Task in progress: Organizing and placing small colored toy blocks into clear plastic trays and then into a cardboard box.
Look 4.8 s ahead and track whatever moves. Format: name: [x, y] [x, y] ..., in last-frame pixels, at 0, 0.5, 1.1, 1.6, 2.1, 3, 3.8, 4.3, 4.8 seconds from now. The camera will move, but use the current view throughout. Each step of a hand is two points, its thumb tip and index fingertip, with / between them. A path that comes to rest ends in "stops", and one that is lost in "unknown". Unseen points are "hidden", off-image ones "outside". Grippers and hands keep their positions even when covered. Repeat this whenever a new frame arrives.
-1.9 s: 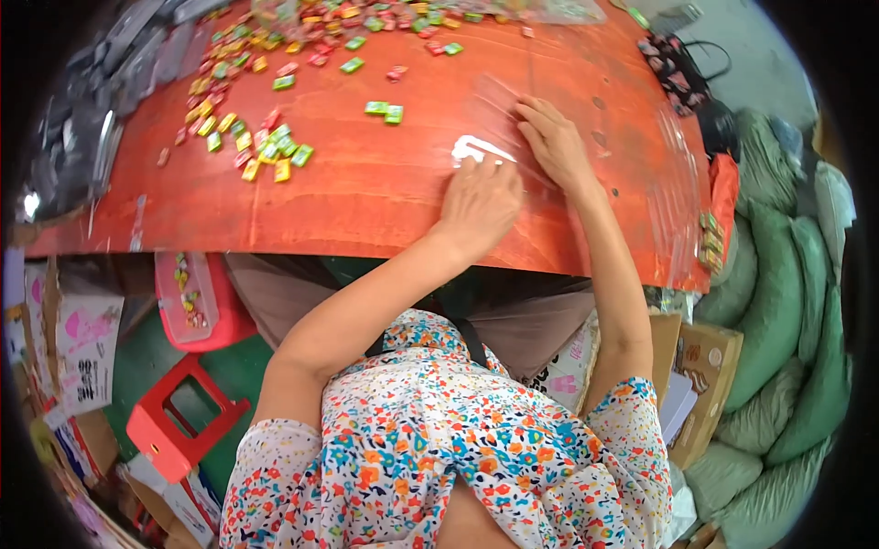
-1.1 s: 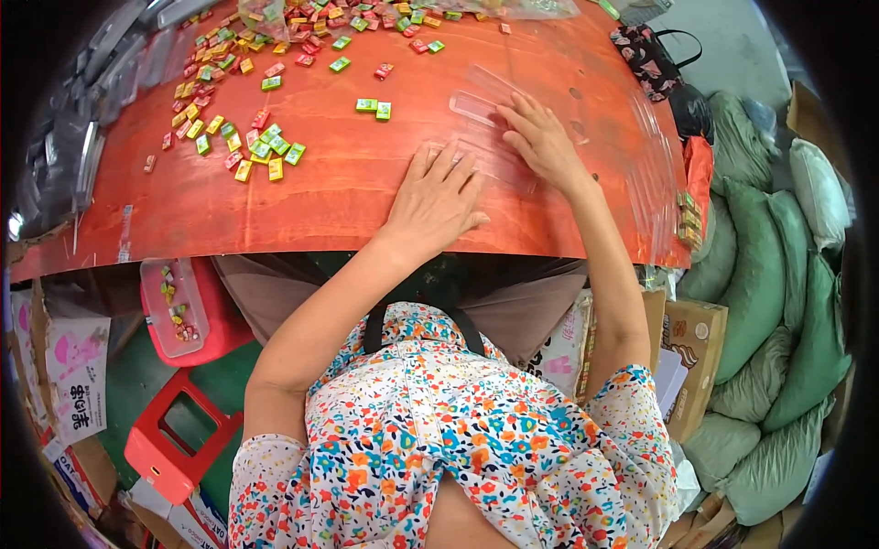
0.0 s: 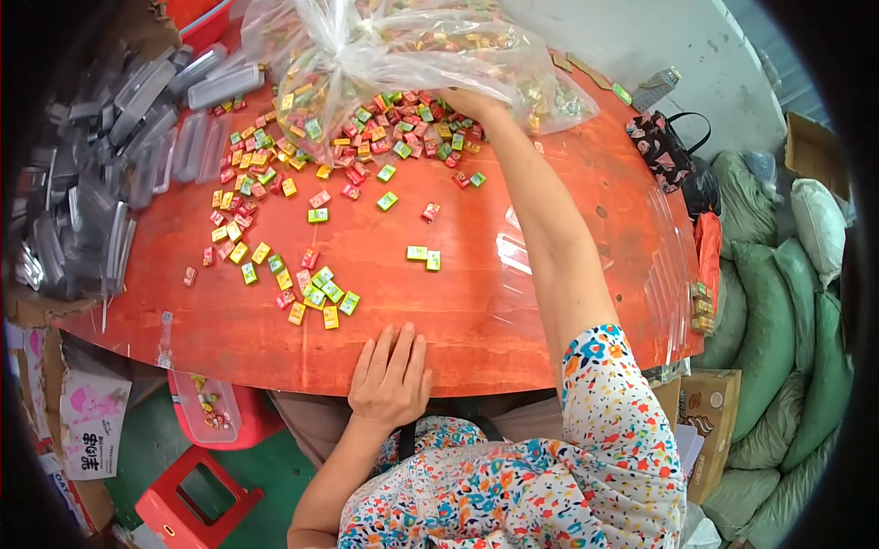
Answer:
left hand: [427, 367]/[423, 336] [426, 359]/[421, 329] [374, 306]/[341, 267] [357, 328]/[343, 297] [407, 361]/[402, 327] [423, 355]/[409, 340] [388, 331]/[373, 313] [396, 367]/[385, 347] [398, 311]/[396, 301]
right hand: [435, 83]/[444, 65] [348, 207]/[348, 174] [406, 251]/[392, 209] [448, 311]/[439, 284] [436, 337]/[430, 318] [420, 285]/[409, 262] [440, 293]/[414, 281] [461, 326]/[457, 308] [430, 311]/[417, 293]

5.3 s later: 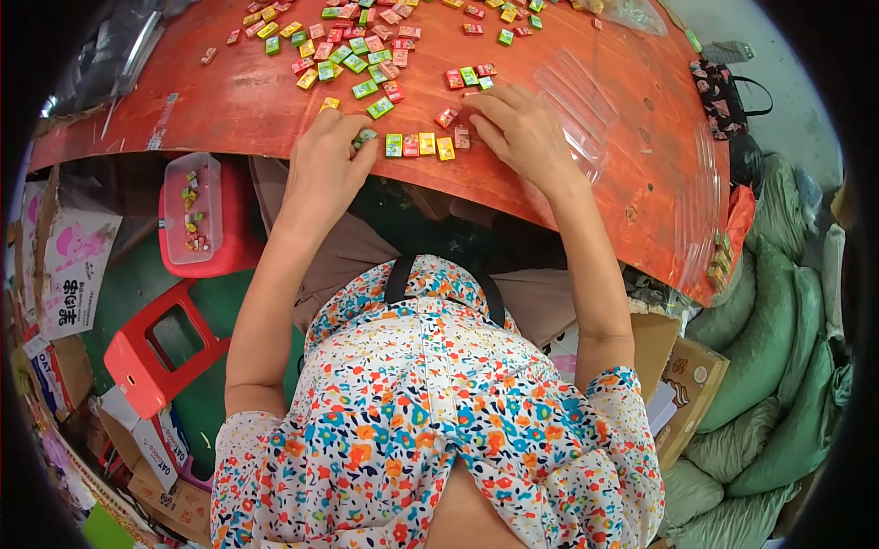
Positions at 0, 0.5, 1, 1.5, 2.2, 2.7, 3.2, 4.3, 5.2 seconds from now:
clear plastic tray: hidden hidden hidden hidden hidden [554, 185] [554, 185] hidden [552, 150]
row of colored toy blocks: [419, 144] [413, 143] [430, 143] [416, 149] [426, 138] [432, 144] [421, 145] [484, 150] [545, 147]
left hand: [370, 140]/[368, 122] [391, 158]/[381, 128] [426, 162]/[422, 118] [396, 164]/[389, 121] [415, 165]/[405, 129] [426, 162]/[422, 131] [381, 169]/[375, 130] [463, 159]/[460, 132] [507, 198]/[522, 126]
right hand: [471, 117]/[468, 98] [439, 155]/[437, 125] [469, 137]/[470, 105] [442, 159]/[446, 121] [451, 155]/[453, 125] [449, 154]/[451, 121] [492, 91]/[483, 71] [503, 162]/[505, 137] [532, 193]/[553, 147]

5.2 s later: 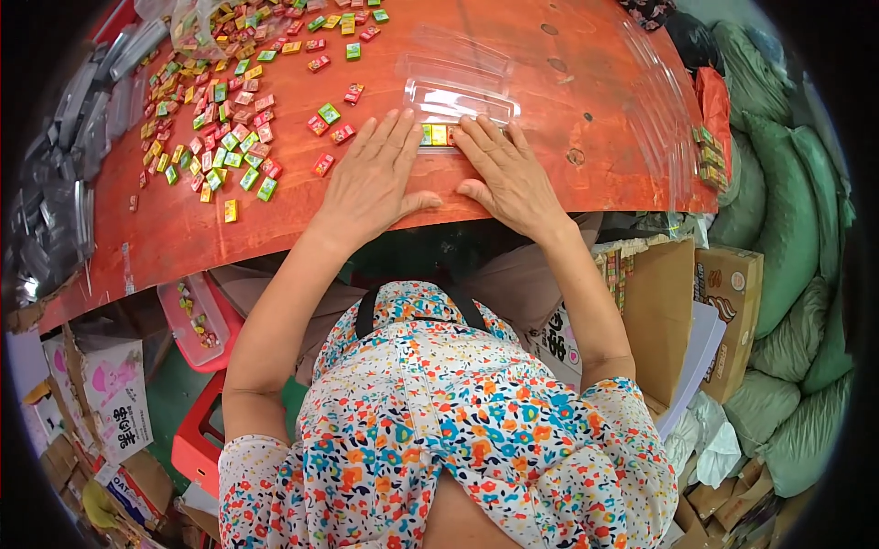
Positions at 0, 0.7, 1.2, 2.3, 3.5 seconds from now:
clear plastic tray: [448, 136] hidden hidden hidden [456, 161]
row of colored toy blocks: [444, 135] hidden hidden hidden [435, 162]
left hand: [434, 202]/[413, 126] [331, 180]/[333, 155] [333, 195]/[318, 179] [294, 201]/[264, 176] [312, 205]/[300, 185]
right hand: [456, 185]/[455, 129] [367, 121]/[352, 104] [359, 116]/[346, 98] [338, 159]/[324, 146] [330, 121]/[325, 92]

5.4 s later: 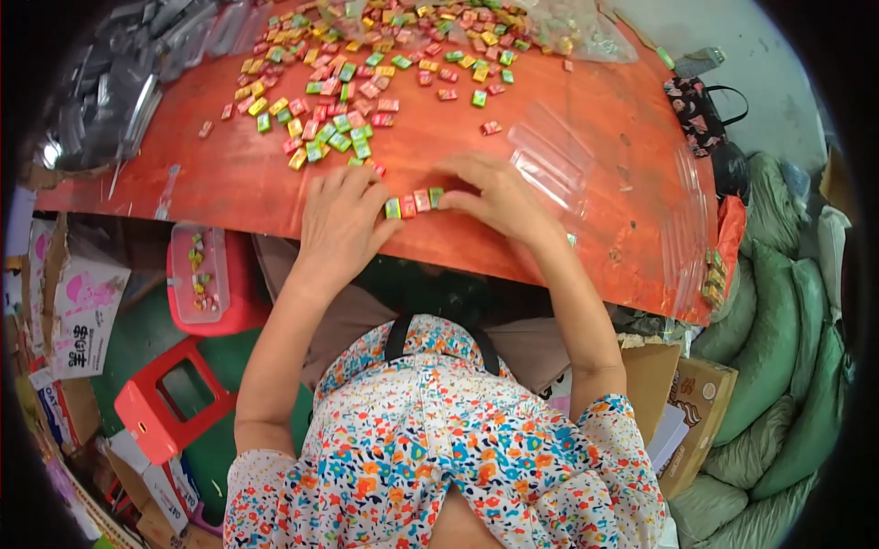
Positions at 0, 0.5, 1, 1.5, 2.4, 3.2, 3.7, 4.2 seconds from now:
row of colored toy blocks: [415, 203] [417, 201] [417, 201] [417, 201] [417, 201] [431, 197] [535, 183] [560, 181]
left hand: [393, 221]/[381, 191] [390, 140]/[368, 92] [378, 117]/[369, 109] [378, 131]/[371, 120] [368, 171]/[365, 148] [400, 222]/[392, 191] [498, 185]/[499, 163] [514, 178]/[528, 143]
right hand: [443, 194]/[440, 161] [423, 81]/[428, 57] [479, 53]/[485, 49] [486, 68]/[484, 61] [454, 135]/[452, 117] [460, 201]/[451, 172] [537, 196]/[542, 174] [561, 203]/[573, 181]

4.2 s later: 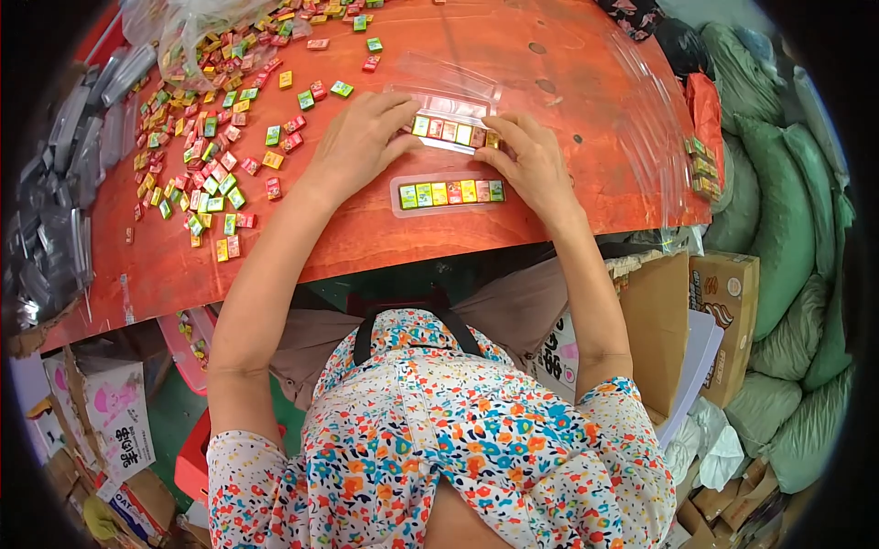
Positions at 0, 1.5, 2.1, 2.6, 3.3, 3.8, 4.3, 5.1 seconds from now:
row of colored toy blocks: [449, 132] hidden [420, 163] stops
left hand: [415, 144]/[414, 102] [269, 225]/[252, 205] [288, 233]/[286, 204] [282, 184]/[277, 168] [322, 233]/[296, 204] [307, 180]/[286, 158] [299, 129]/[291, 117] [305, 228]/[288, 208]
right hand: [481, 148]/[486, 119] [319, 162]/[303, 144] [331, 200]/[316, 183] [326, 161]/[309, 142] [330, 160]/[316, 144] [352, 80]/[353, 68] [356, 161]/[359, 144] [343, 205]/[328, 172]

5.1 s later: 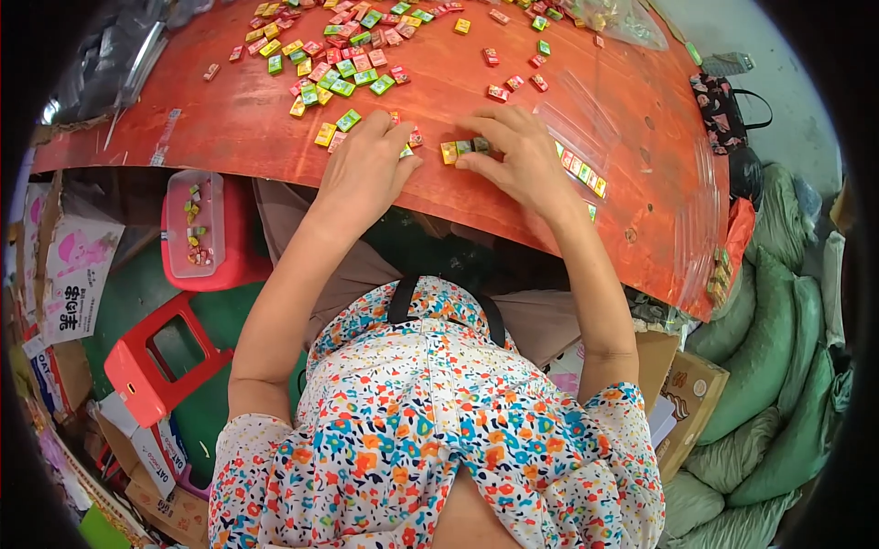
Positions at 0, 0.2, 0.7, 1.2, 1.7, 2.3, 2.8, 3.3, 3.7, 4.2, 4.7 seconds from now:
left hand: [410, 161]/[405, 134] [415, 165]/[412, 139] [435, 178]/[435, 142] [456, 174]/[444, 149] [355, 131]/[353, 110] [420, 173]/[395, 157] [383, 114]/[370, 99] [352, 101]/[351, 92] [384, 141]/[381, 118] [424, 181]/[413, 145] [396, 165]/[398, 129]
right hand: [460, 161]/[463, 125] [472, 166]/[470, 128] [472, 167]/[464, 134] [478, 160]/[472, 128] [465, 139]/[464, 113] [467, 169]/[455, 138] [459, 87]/[459, 67] [382, 93]/[371, 76] [461, 33]/[466, 27] [487, 157]/[474, 140] [479, 171]/[470, 133]

